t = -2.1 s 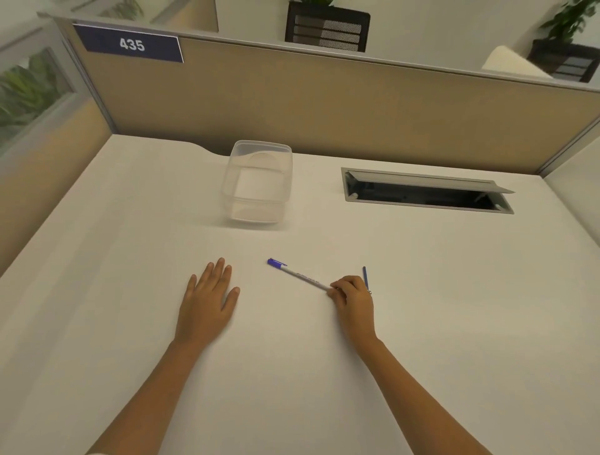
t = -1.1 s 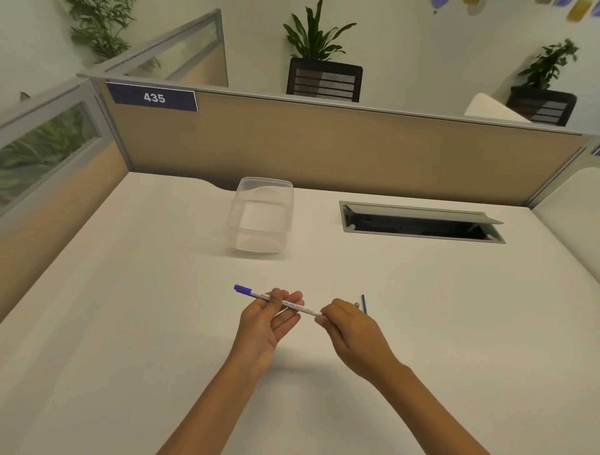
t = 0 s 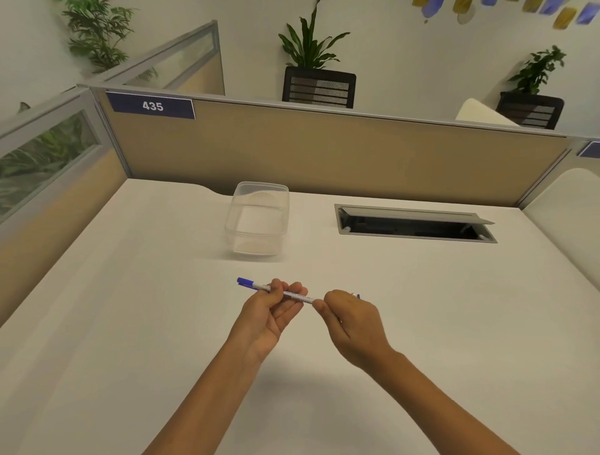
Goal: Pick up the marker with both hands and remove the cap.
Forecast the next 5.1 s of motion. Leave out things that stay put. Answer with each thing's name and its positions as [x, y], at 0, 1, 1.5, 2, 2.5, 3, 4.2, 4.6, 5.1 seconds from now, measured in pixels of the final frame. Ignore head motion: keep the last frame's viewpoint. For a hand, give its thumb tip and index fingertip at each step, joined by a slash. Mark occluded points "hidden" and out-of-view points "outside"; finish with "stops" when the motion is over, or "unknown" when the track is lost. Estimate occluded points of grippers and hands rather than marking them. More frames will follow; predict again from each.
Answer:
white marker with blue cap: [278, 292] [277, 281] [275, 282] [276, 278] [275, 279] [271, 282] [268, 286] [263, 288] [246, 309]
left hand: [281, 283]/[290, 286] [279, 272]/[286, 275] [273, 271]/[282, 272] [275, 268]/[283, 271] [275, 269]/[282, 271] [270, 272]/[277, 273] [267, 276]/[275, 275] [262, 280]/[269, 278] [251, 305]/[258, 301]
right hand: [318, 295]/[333, 319] [324, 286]/[330, 311] [315, 296]/[327, 301] [322, 282]/[332, 307] [323, 280]/[331, 310] [317, 295]/[317, 290] [325, 277]/[323, 317] [325, 288]/[325, 303] [332, 307]/[325, 300]

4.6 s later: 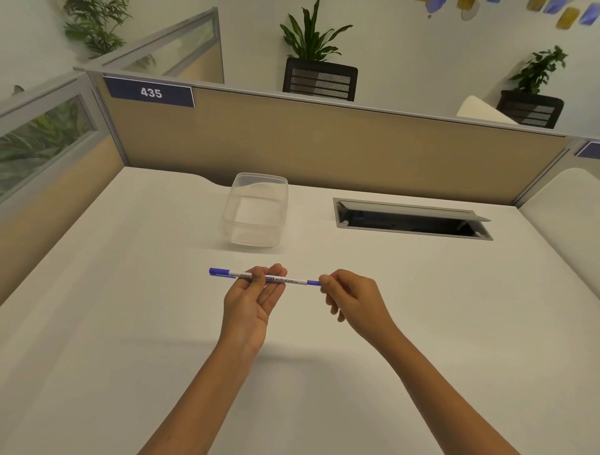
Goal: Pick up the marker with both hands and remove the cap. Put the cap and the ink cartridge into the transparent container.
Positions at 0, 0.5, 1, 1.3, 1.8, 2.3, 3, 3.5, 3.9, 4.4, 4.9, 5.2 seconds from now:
white marker with blue cap: [261, 278] [243, 299] [244, 305] [256, 274] [269, 270] [269, 273] [270, 278] [249, 250] [232, 282] [223, 290] [217, 289] [219, 277]
small blue end cap: [316, 283] [316, 292] [311, 291] stops
thin dark blue ink cartridge: hidden hidden hidden hidden hidden hidden hidden [293, 271] [293, 271] [293, 271] [283, 274] [262, 208]
left hand: [259, 269]/[267, 268] [248, 294]/[255, 291] [249, 302]/[254, 298] [263, 277]/[266, 274] [269, 271]/[273, 272] [270, 276]/[275, 281] [273, 279]/[275, 282] [255, 249]/[264, 251] [236, 274]/[240, 282] [227, 288]/[230, 287] [223, 289]/[226, 285] [228, 275]/[230, 271]
right hand: [322, 279]/[322, 293] [329, 299]/[322, 292] [319, 299]/[318, 294] [318, 298]/[317, 296] [319, 298]/[317, 296] [318, 298]/[316, 296] [318, 299]/[316, 297] [318, 298]/[316, 296] [318, 299]/[316, 295] [322, 276]/[316, 272] [290, 267]/[288, 265] [266, 213]/[266, 211]

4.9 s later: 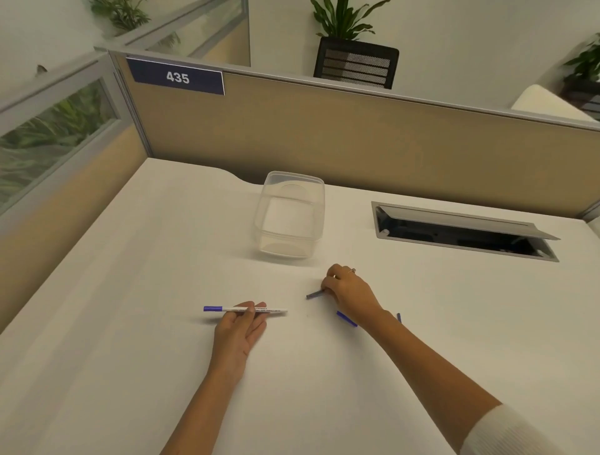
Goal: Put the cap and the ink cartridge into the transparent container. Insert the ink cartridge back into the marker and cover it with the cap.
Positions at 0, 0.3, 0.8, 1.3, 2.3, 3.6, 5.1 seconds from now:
white marker with blue cap: [246, 310] [248, 295] [249, 285] [248, 284] [249, 306] [311, 309] [277, 317]
thin dark blue ink cartridge: [319, 294] [303, 222] [290, 210] [291, 219] [302, 224] stops
thin dark blue ink cartridge: [399, 318] [399, 318] hidden hidden [410, 344] [435, 333] hidden
left hand: [253, 310]/[256, 304] [258, 294]/[260, 288] [255, 284]/[257, 280] [255, 283]/[257, 281] [257, 306]/[259, 303] [317, 307]/[327, 305] [283, 313]/[288, 315]
right hand: [327, 286]/[323, 282] [305, 226]/[305, 224] [291, 213]/[295, 209] [291, 210]/[298, 211] [396, 325]/[407, 325] [408, 295]/[412, 285] [356, 325]/[350, 324]

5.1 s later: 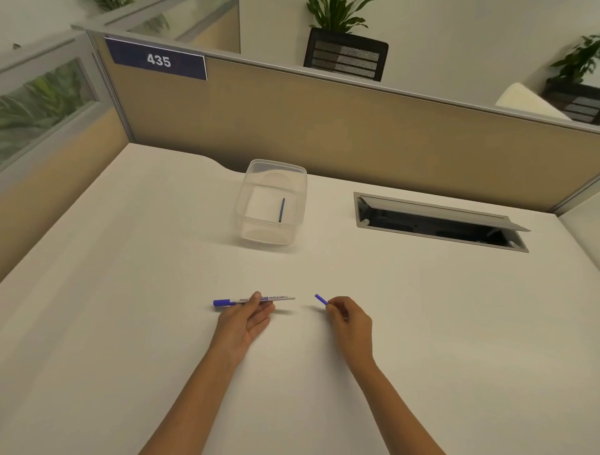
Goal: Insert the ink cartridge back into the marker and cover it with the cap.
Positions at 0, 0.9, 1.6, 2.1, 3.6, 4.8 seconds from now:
white marker with blue cap: [254, 300] [255, 300] [259, 302] [269, 291] [296, 278] [305, 275]
small blue end cap: [322, 300] [303, 303] [305, 302] [319, 297] hidden hidden
left hand: [260, 296]/[265, 298] [258, 296]/[264, 298] [261, 298]/[268, 300] [273, 286]/[279, 289] [300, 270]/[309, 273] [308, 265]/[315, 269]
right hand: [331, 308]/[325, 307] [312, 308]/[306, 307] [311, 291]/[306, 314] [323, 297]/[319, 303] [363, 282]/[359, 286] [373, 281]/[371, 278]

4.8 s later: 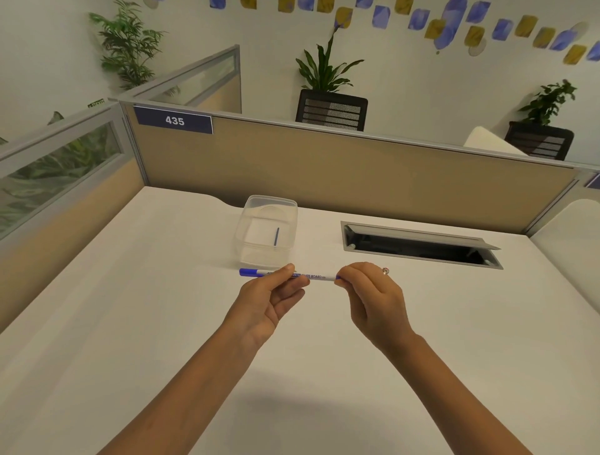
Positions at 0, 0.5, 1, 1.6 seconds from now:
white marker with blue cap: [289, 275] [285, 281] [295, 296] [294, 309]
left hand: [292, 268]/[297, 271] [290, 275]/[294, 278] [262, 297]/[263, 292] [262, 308]/[262, 306]
right hand: [340, 276]/[341, 275] [335, 284]/[331, 282] [336, 300]/[332, 296] [332, 314]/[328, 311]

